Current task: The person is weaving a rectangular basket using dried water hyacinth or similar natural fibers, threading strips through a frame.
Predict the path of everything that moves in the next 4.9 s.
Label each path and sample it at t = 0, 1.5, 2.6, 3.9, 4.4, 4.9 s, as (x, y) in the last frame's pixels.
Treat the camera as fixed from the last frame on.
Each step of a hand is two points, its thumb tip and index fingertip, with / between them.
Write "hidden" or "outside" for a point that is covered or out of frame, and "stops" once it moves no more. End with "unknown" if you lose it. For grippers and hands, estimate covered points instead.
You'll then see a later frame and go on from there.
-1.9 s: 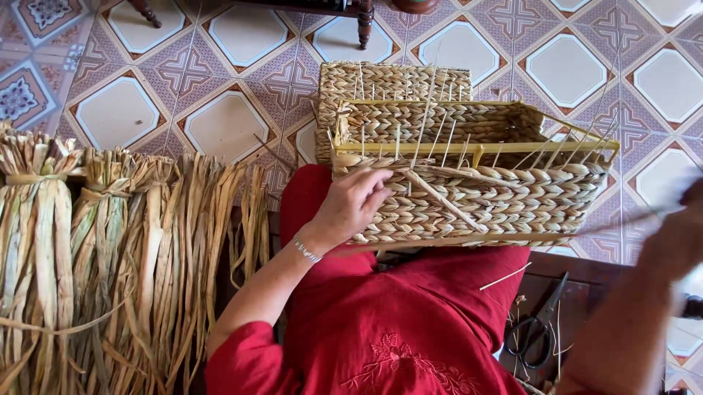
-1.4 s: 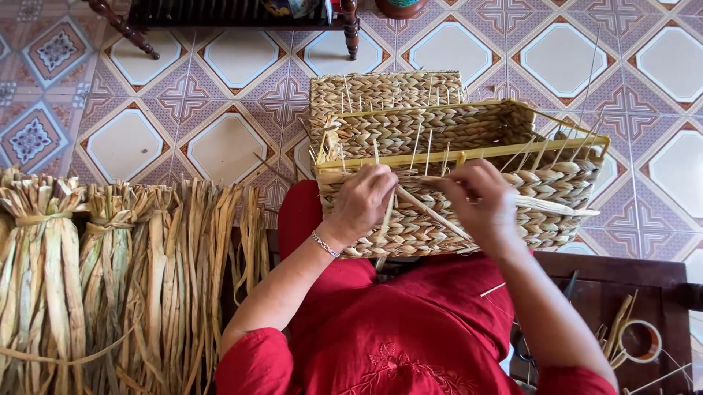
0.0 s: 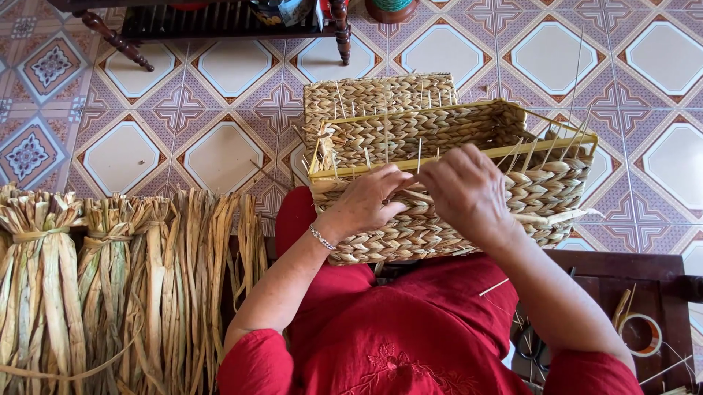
dried water hyacinth strip: (525, 218) (443, 192) (439, 176) (470, 220) (437, 195) (443, 209)
left hand: (397, 203)/(416, 177) (401, 180)/(415, 160) (414, 193)/(407, 186) (435, 197)/(436, 168) (422, 179)/(421, 182) (327, 169)/(311, 160)
right hand: (417, 175)/(427, 171) (443, 204)/(450, 194) (428, 180)/(451, 166) (448, 169)/(453, 166) (439, 176)/(450, 176) (565, 177)/(584, 172)

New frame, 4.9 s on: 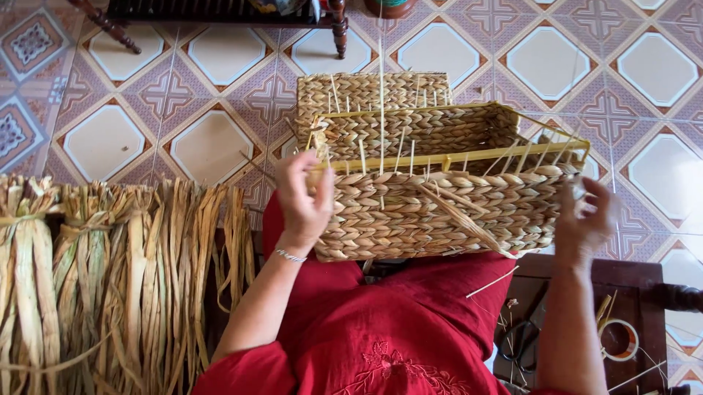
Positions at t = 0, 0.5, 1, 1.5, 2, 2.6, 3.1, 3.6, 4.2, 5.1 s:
woven basket with yellow frame: (439, 184) (442, 186) (421, 175) (417, 169) (420, 166) (422, 177) (422, 177) (427, 181) (437, 180) (424, 179)
dried water hyacinth strip: (461, 217) (461, 217) (461, 217) (461, 217) (461, 217) (461, 217) (461, 217) (464, 225) (447, 196) (452, 203)
long dried water hyacinth strip: hidden hidden hidden (226, 214) (189, 216) (404, 237) (474, 230) (523, 223) (606, 209) (546, 218)
left hand: (330, 166)/(314, 156) (313, 177)/(301, 153) (283, 160)/(278, 137) (233, 254)/(217, 241) (197, 238)/(197, 236) (369, 243)/(365, 239) (398, 245)/(403, 239) (421, 170)/(418, 156) (415, 200)/(416, 189) (422, 166)/(438, 126)
right hand: (565, 185)/(584, 181) (568, 202)/(555, 194) (538, 205)/(533, 205) (526, 214)/(548, 201) (524, 212)/(545, 202) (448, 206)/(438, 194) (556, 186)/(534, 187) unknown

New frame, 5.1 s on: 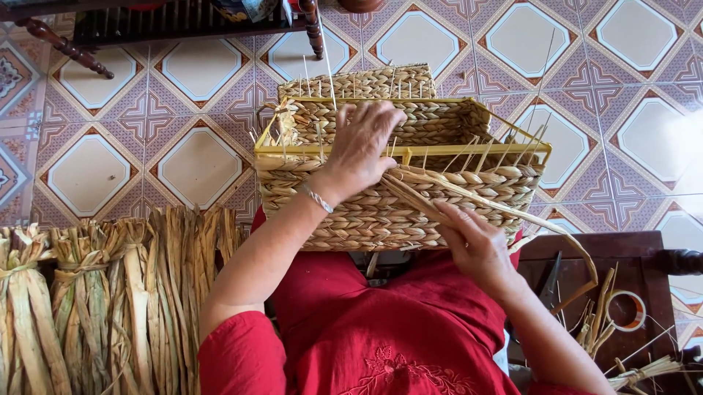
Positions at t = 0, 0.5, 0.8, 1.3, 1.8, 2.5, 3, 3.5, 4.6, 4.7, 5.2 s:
dried water hyacinth strip: (420, 202) (447, 193) (479, 153) (465, 113) (442, 60) (383, 95) (382, 94) (415, 86) (434, 109) (430, 109) (289, 110)
long dried water hyacinth strip: (507, 211) (458, 183) (491, 212) (439, 199) (494, 212) stops
left hand: (396, 162)/(405, 120) (402, 193)/(403, 170) (402, 178)/(393, 165) (391, 179)/(386, 180) (383, 202)/(383, 173) (401, 203)/(397, 180) (401, 201)/(397, 180) (399, 196)/(389, 183) (405, 206)/(401, 182) (407, 206)/(398, 181) (395, 190)/(398, 180)
right hand: (441, 225)/(442, 198) (466, 202)/(474, 179) (539, 149)/(568, 126) (395, 151)/(395, 134) (371, 167)/(365, 152) (385, 175)/(383, 165) (383, 177)/(375, 161) (379, 174)/(381, 162) (395, 175)/(391, 175) (394, 170)/(394, 170) (396, 176)/(384, 173)

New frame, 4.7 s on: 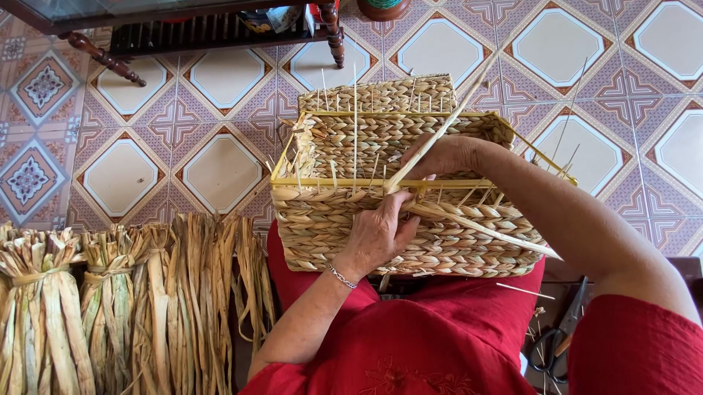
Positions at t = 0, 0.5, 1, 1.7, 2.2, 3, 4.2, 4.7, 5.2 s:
woven basket with yellow frame: (415, 194) (413, 193) (411, 195) (408, 195) (404, 196) (405, 194) (397, 196) (408, 193) (402, 192)
dried water hyacinth strip: (439, 132) (296, 129) (304, 205) (451, 153) (422, 180) (428, 182) (479, 151) (475, 167) (461, 195)
left hand: (416, 219)/(408, 194) (405, 201)/(409, 192) (403, 205)/(410, 186) (408, 199)/(407, 192) (402, 192)/(404, 186) (408, 196)/(409, 184) (408, 176)/(409, 173) (426, 177)/(422, 167) (417, 176)/(415, 169)
right hand: (405, 181)/(405, 180) (407, 188)/(394, 183) (410, 186)/(395, 176) (517, 126)/(532, 112) (424, 176)/(419, 180) (439, 197)/(434, 174) (420, 195)/(421, 190) (438, 221)/(436, 223) (439, 248)/(452, 248)

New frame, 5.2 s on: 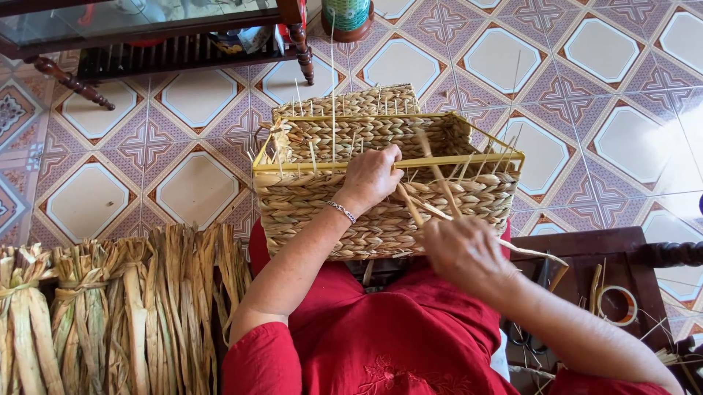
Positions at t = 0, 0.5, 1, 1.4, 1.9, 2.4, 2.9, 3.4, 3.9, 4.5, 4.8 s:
dried water hyacinth strip: (439, 181) (488, 215) (451, 205) (467, 206) (437, 188) (427, 204) (434, 205) (442, 194) (446, 209) (452, 212) (445, 212)
long dried water hyacinth strip: (522, 250) (488, 233) (532, 251) (545, 288) (556, 272) (516, 229) (555, 234) (578, 253) (583, 292) (585, 298) (570, 289)
left hand: (398, 170)/(396, 164) (400, 168)/(397, 148) (414, 177)/(402, 181) (400, 187)/(412, 179) (421, 198)/(421, 178) (412, 180)/(408, 179) (416, 180)/(426, 173) (422, 202)/(438, 186) (424, 194)/(425, 191) (422, 175)/(428, 165) (422, 182)/(430, 177)
right hand: (424, 233)/(436, 232) (567, 250)/(584, 252) (437, 230)/(445, 217) (437, 227)/(441, 218) (450, 192)/(456, 189) (430, 196)/(448, 199) (444, 218)/(451, 210) (451, 196)/(459, 190) (443, 188)/(461, 181) (472, 193)/(482, 189) (453, 229)/(466, 212)

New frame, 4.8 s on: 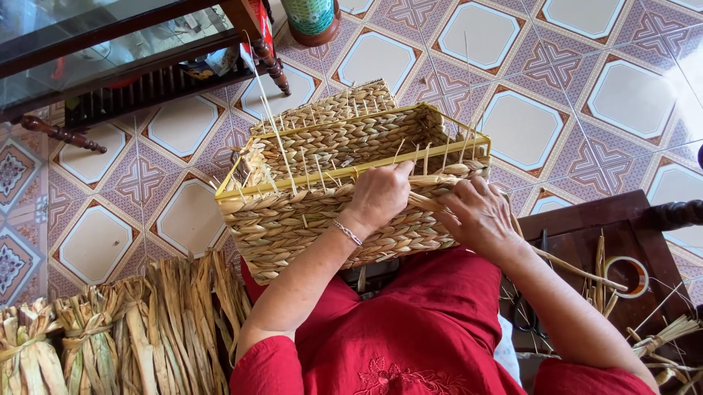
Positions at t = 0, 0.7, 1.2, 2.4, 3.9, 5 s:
woven basket with yellow frame: (354, 193) (353, 196) (353, 195) (353, 193) (351, 195) (336, 192)
dried water hyacinth strip: (426, 202) (454, 209) (451, 213) (419, 196) (428, 195) (437, 192)
long dried water hyacinth strip: (560, 263) (428, 181) (424, 182) (417, 184) (487, 140) (432, 168)
left hand: (401, 175)/(408, 168) (413, 190)/(406, 187) (404, 192)/(410, 165) (411, 170)/(404, 165) (414, 177)/(411, 178) (204, 203)/(203, 196)
right hand: (434, 219)/(444, 200) (439, 177)/(440, 176) (439, 173)/(442, 174) (430, 186)/(439, 182) (429, 176)/(454, 174) (454, 162)/(473, 169)

